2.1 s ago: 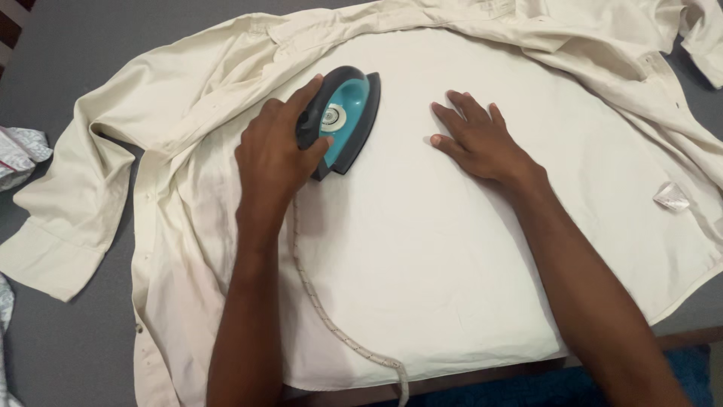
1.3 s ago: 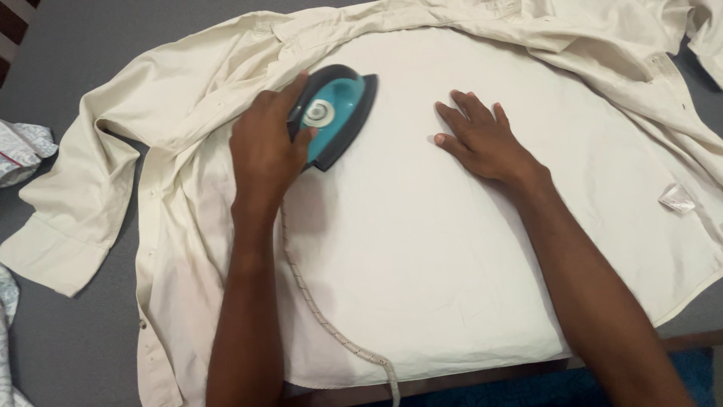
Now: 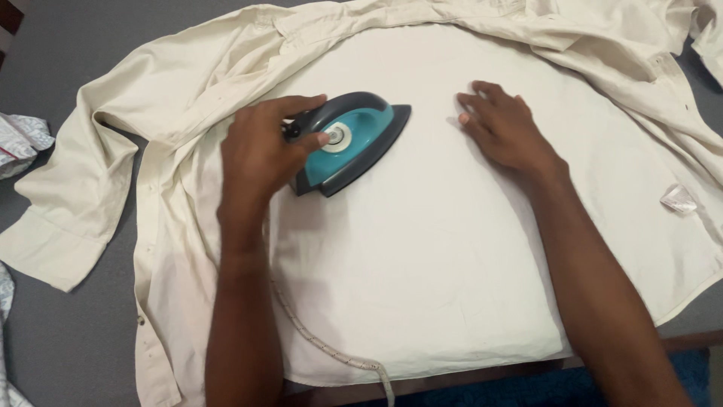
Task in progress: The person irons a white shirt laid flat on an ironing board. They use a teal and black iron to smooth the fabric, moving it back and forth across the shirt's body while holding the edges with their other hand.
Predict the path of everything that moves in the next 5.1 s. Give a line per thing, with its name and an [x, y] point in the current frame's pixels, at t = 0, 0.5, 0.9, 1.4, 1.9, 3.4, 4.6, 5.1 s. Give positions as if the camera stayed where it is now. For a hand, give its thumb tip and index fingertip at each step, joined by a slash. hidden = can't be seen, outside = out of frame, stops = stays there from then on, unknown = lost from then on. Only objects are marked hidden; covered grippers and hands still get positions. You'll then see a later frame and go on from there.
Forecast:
teal and black iron: [348, 141] [297, 141] [361, 136] [303, 154] [361, 147] [288, 147] [296, 147] [360, 163]
left hand: [330, 142]/[319, 101] [276, 143]/[262, 99] [346, 134]/[339, 93] [275, 152]/[270, 109] [342, 147]/[339, 105] [259, 147]/[250, 103] [267, 144]/[256, 104] [335, 157]/[339, 118]

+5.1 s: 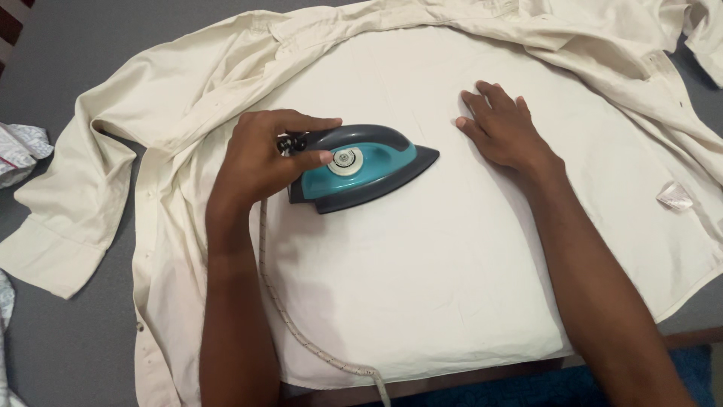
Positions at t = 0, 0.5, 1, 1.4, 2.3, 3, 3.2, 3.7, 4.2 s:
teal and black iron: [357, 166] [298, 120] [375, 134] [346, 118] [454, 24] [433, 45] [464, 30] [470, 55] [491, 42]
left hand: [333, 160]/[336, 121] [286, 116]/[262, 84] [358, 141]/[351, 96] [327, 116]/[312, 78] [445, 13]/outside [425, 38]/outside [450, 52]/outside [444, 74]/[453, 6] [480, 63]/outside
right hand: [460, 122]/[466, 96] [459, 122]/[465, 96] [460, 120]/[467, 94] [518, 99]/[525, 78] [514, 85]/[529, 67] [517, 86]/[533, 67] [516, 86]/[532, 67] [523, 88]/[535, 69] [556, 66]/[586, 38]

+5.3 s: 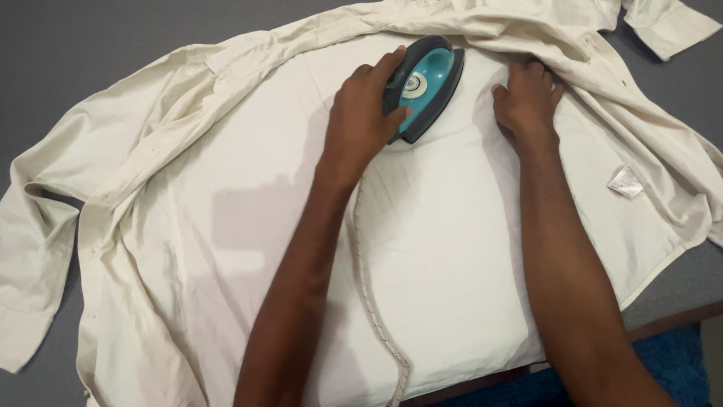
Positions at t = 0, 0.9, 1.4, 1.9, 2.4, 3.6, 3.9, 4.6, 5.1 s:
teal and black iron: [424, 87] [375, 154] [374, 161] [332, 158] [377, 137] [325, 149] [294, 155] [328, 146] [352, 130]
left hand: [408, 114]/[399, 45] [354, 187]/[348, 125] [348, 184]/[352, 122] [299, 179]/[300, 119] [356, 171]/[345, 102] [295, 175]/[292, 114] [256, 183]/[253, 120] [303, 173]/[295, 112] [328, 152]/[319, 94]
right hand: [495, 88]/[512, 71] [485, 94]/[497, 81] [486, 93]/[497, 75] stops

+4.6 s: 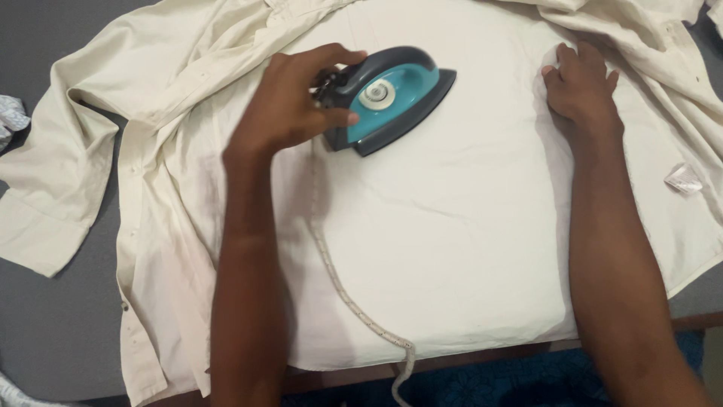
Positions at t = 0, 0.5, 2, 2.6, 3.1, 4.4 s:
teal and black iron: [389, 98] [416, 85] [416, 113] [462, 102] [540, 79] [509, 101]
left hand: [358, 124]/[362, 57] [385, 106]/[389, 40] [376, 134]/[399, 65] [360, 74]/[353, 55] [324, 105]/[312, 73] [327, 104]/[315, 77]
right hand: [546, 70]/[559, 52] [549, 68]/[562, 50] [604, 73]/[602, 60] [490, 92]/[498, 53] [578, 65]/[591, 33] [553, 89]/[566, 56]

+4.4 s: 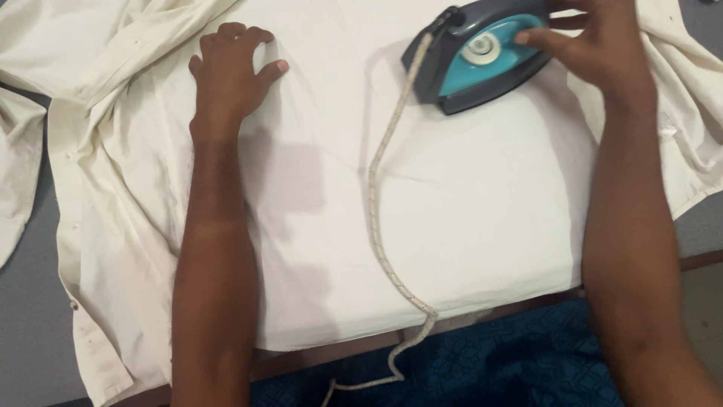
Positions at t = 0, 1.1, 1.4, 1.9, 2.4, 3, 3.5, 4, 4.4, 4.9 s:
teal and black iron: [479, 55] [498, 50] [446, 67] [489, 74] [469, 102] [450, 101] [497, 65] [477, 54] [472, 53] [411, 56]
right hand: [523, 40]/[535, 1] [539, 36]/outside [488, 58]/[490, 9] [538, 68]/[545, 24] [522, 93]/[516, 55] [490, 59]/[471, 28] outside outside [501, 91]/outside [427, 87]/[457, 21]

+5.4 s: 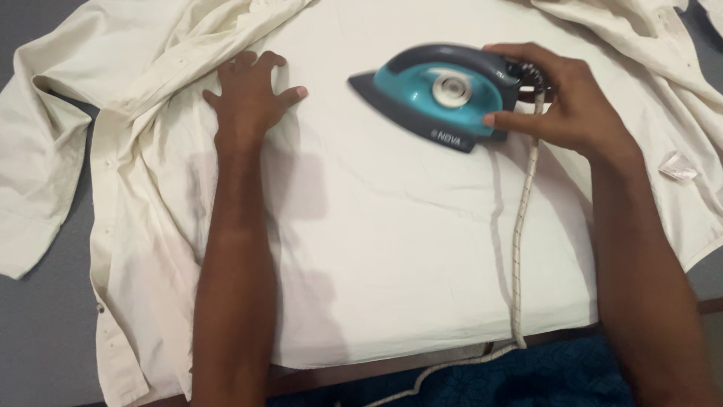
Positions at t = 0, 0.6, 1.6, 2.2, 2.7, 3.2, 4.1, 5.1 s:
teal and black iron: [441, 96] [429, 54] [373, 59] [427, 28] [376, 85] [450, 29] [428, 56] [375, 53]
left hand: [303, 96]/[277, 64] [286, 90]/[261, 59] [291, 87]/[258, 56] [307, 108]/[263, 62] [269, 85]/[251, 57] [266, 84]/[248, 60] [247, 83]/[236, 58] [201, 77]/outside
right hand: [487, 126]/[488, 55] [447, 87]/[472, 20] [400, 93]/[408, 21] [438, 52]/outside [408, 119]/[411, 46] [462, 60]/outside [467, 86]/[489, 23] [407, 79]/[429, 25]

